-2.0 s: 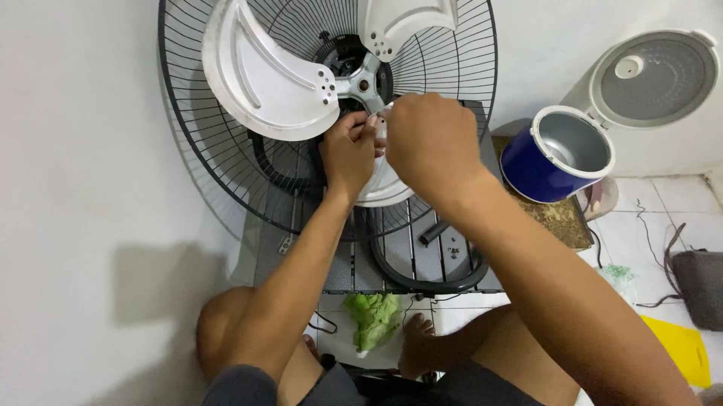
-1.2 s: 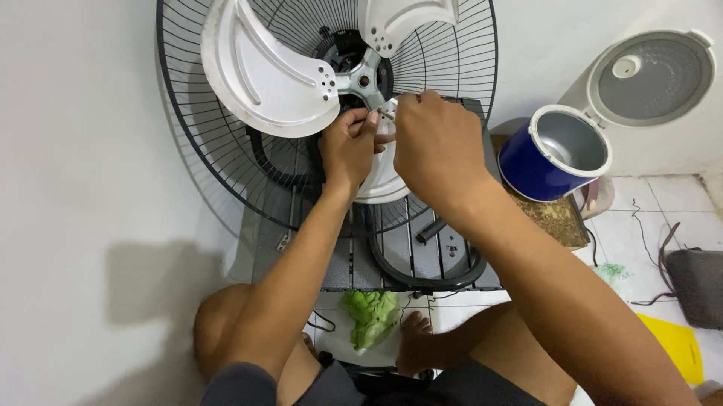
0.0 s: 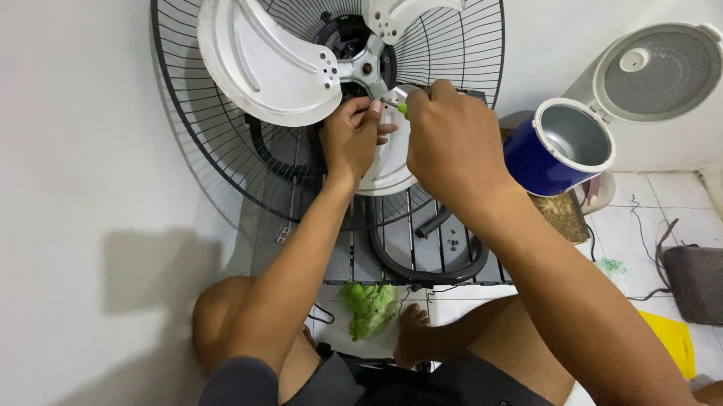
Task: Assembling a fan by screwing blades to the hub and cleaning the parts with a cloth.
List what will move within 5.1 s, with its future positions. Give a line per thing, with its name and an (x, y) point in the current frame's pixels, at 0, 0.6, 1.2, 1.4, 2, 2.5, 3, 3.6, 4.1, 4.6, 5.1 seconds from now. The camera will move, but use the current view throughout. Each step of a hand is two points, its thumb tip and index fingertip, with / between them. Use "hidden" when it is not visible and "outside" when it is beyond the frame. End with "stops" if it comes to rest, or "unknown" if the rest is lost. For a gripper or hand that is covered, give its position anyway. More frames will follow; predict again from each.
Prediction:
right hand: (429, 127)/(421, 109) (420, 131)/(422, 113) (416, 128)/(425, 111) (417, 131)/(426, 93) (416, 127)/(425, 99) (416, 121)/(423, 99) (419, 130)/(429, 102) (412, 138)/(427, 96) (414, 133)/(422, 90) (417, 132)/(417, 101) (412, 133)/(419, 96)

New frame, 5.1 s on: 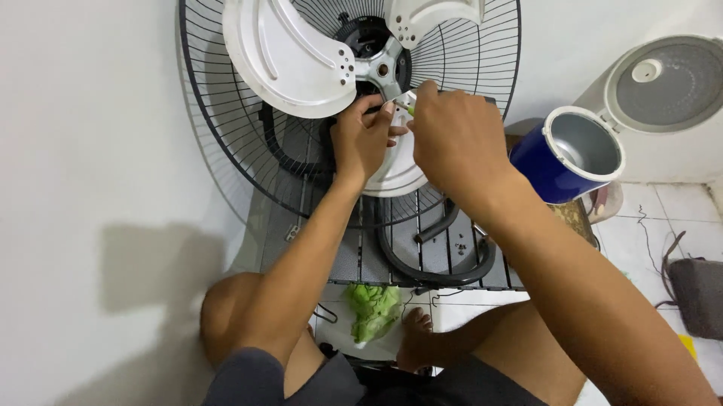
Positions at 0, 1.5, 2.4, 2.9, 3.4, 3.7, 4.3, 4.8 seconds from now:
green-handled screwdriver: (410, 111) (497, 218) (491, 230) (484, 228) (500, 223) (485, 166) (428, 123) (434, 118)
white fan blade: (400, 157) (419, 144) (425, 152) (425, 156) (420, 148) (418, 139) (401, 138) (403, 143)
left hand: (393, 107)/(394, 101) (397, 106)/(391, 104) (408, 111)/(400, 113) (404, 113)/(401, 118) (395, 112)/(389, 111) (386, 117)/(389, 109) (380, 103)/(383, 105) (390, 111)/(396, 110)
right hand: (428, 131)/(436, 95) (484, 223)/(493, 221) (486, 232)/(478, 226) (474, 230)/(474, 226) (480, 223)/(480, 224) (458, 171)/(461, 177) (404, 117)/(408, 125) (405, 118)/(407, 123)

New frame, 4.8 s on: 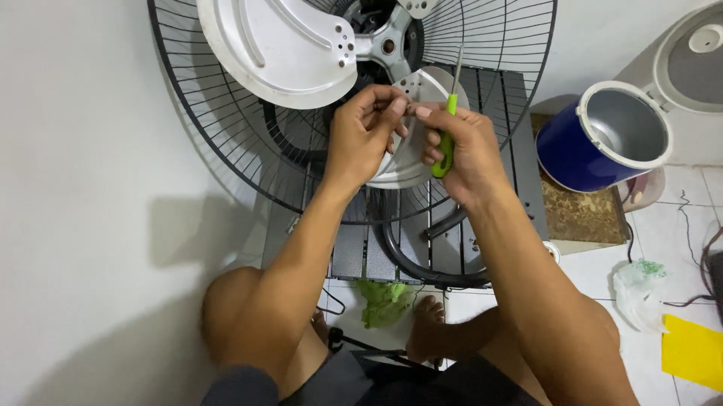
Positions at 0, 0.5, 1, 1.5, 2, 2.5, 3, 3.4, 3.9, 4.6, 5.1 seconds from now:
green-handled screwdriver: (451, 111) (441, 112) (430, 101) (415, 99) (421, 97) (418, 95) (417, 93) (422, 97) (428, 120) (436, 139) (427, 126)
white fan blade: (415, 138) (411, 139) (405, 138) (398, 143) (400, 143) (403, 147) (402, 147) (406, 145) (411, 138) (418, 128) (415, 137)
left hand: (400, 101)/(407, 99) (394, 105)/(399, 109) (374, 101)/(382, 92) (385, 107)/(389, 97) stops
right hand: (417, 110)/(419, 115) (406, 111)/(411, 118) (399, 100)/(403, 102) (396, 96)/(399, 97) (398, 94)/(408, 88) (394, 98)/(404, 103) (392, 93)/(393, 103) (395, 95)/(398, 112) (411, 125)/(423, 118) (428, 142)/(433, 129) (434, 139)/(435, 131)

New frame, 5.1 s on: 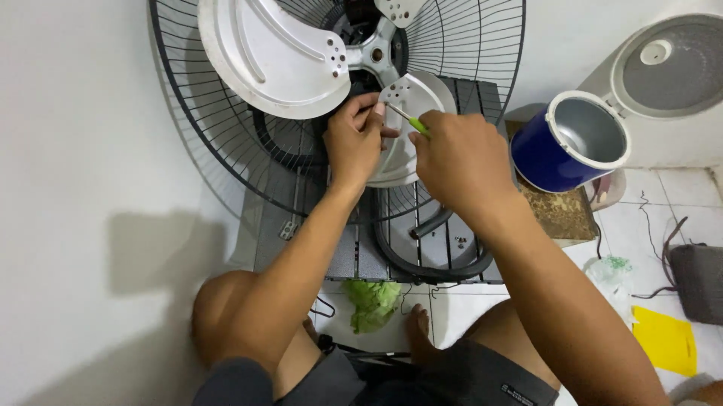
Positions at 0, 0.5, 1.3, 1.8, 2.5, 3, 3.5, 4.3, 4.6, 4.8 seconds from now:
green-handled screwdriver: (417, 124) (413, 123) (405, 111) (406, 107) (403, 107) (396, 108) (405, 112) hidden hidden hidden
white fan blade: (404, 135) (402, 140) (395, 145) (397, 146) (395, 147) (391, 151) (394, 148) (432, 90) (431, 85) (437, 91)
right hand: (424, 136)/(424, 129) (433, 140)/(434, 117) (407, 125)/(429, 120) (413, 116)/(432, 117) (405, 113)/(433, 118) (423, 127)/(424, 107) (433, 125)/(427, 109) (405, 123)/(399, 118) (402, 119)/(403, 130) (409, 133)/(407, 106)

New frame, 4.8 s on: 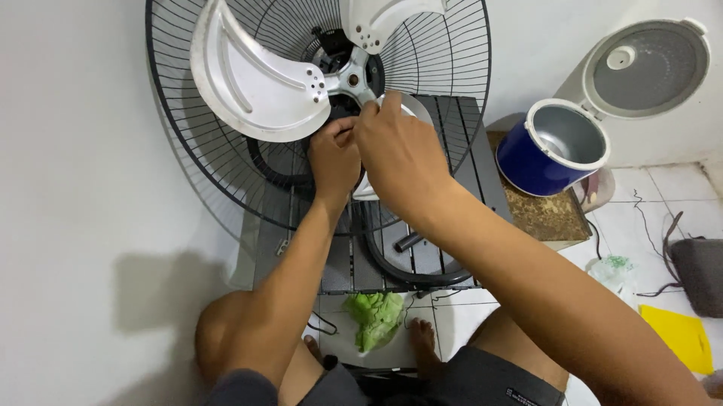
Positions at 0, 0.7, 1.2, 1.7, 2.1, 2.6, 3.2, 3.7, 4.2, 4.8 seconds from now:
green-handled screwdriver: hidden (377, 126) (387, 129) (392, 129) (397, 127) (390, 126) (399, 126) (399, 125) (396, 132) (401, 127)
white fan blade: (411, 108) (375, 166) (379, 164) (379, 163) (382, 159) (380, 159) (383, 158) (387, 155) stops
right hand: (387, 147)/(382, 123) (392, 133)/(397, 112) (395, 133)/(390, 122) (377, 122)/(405, 125) (386, 127)/(412, 129) (382, 131)/(413, 127) (390, 118)/(415, 122) (391, 119)/(427, 126) (394, 146)/(400, 116) (399, 137)/(420, 128)

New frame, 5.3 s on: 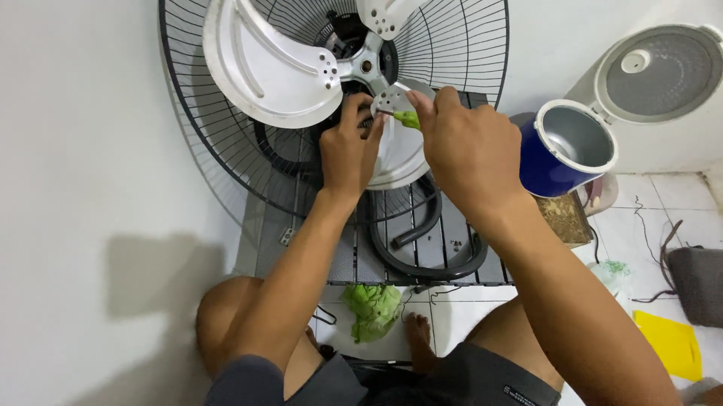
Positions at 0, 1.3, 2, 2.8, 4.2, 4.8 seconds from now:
green-handled screwdriver: (407, 118) (401, 119) (401, 124) (390, 118) hidden hidden
white fan blade: (402, 142) (394, 145) (392, 147) (384, 150) (382, 156) (381, 158)
right hand: (415, 101)/(449, 122) (405, 125)/(419, 117) (410, 137)/(426, 108) (398, 132)/(418, 110) (400, 123)/(408, 122) (403, 128)/(410, 134)

